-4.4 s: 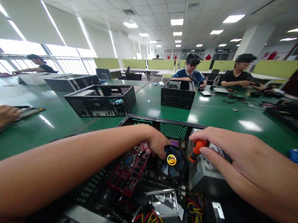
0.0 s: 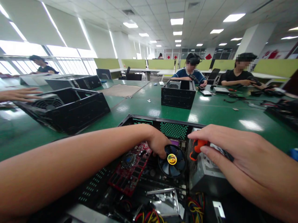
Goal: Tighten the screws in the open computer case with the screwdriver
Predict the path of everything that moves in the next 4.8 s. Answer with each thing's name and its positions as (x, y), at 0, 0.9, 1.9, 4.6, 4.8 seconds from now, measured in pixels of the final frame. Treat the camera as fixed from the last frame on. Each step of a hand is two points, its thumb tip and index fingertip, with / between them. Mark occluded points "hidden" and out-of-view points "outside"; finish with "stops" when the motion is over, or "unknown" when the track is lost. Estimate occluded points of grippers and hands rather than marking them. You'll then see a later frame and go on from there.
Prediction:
orange and black screwdriver: (198, 149) (197, 154) (182, 171) (196, 152) (196, 152)
right hand: (205, 146)/(186, 143) (196, 154)/(192, 158) (191, 175)/(175, 178) (204, 147)/(186, 144) (197, 158)/(186, 144)

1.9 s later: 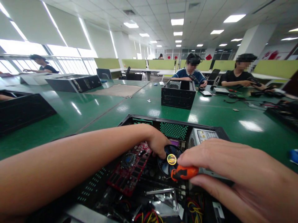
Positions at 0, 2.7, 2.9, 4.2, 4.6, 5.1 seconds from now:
orange and black screwdriver: (183, 173) (197, 153) (197, 153) (199, 151) (197, 154) (182, 170)
right hand: (192, 177)/(176, 181) (206, 149)/(186, 146) (198, 160)/(187, 145) (202, 152)/(208, 162) (201, 156)/(194, 158) (192, 168)/(178, 180)

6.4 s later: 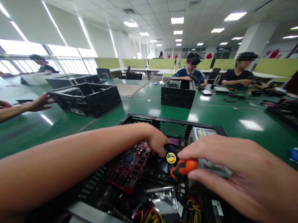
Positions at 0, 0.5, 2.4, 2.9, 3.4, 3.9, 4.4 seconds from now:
orange and black screwdriver: (183, 167) (203, 147) (190, 169) (180, 173) (180, 177) (194, 158) (199, 150)
right hand: (195, 164)/(182, 170) (213, 146)/(197, 138) (199, 172)/(183, 168) (190, 182)/(176, 191) (188, 182)/(184, 183) (210, 155)/(191, 155) (207, 145)/(190, 141)

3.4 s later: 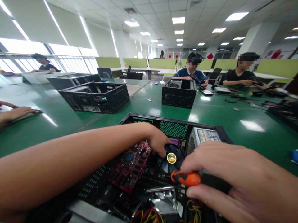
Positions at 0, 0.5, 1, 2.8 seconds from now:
orange and black screwdriver: (183, 178) (199, 158) (203, 150) (201, 151)
right hand: (191, 182)/(188, 184) (216, 156)/(196, 155) (212, 145)/(193, 141) (205, 148)/(192, 150)

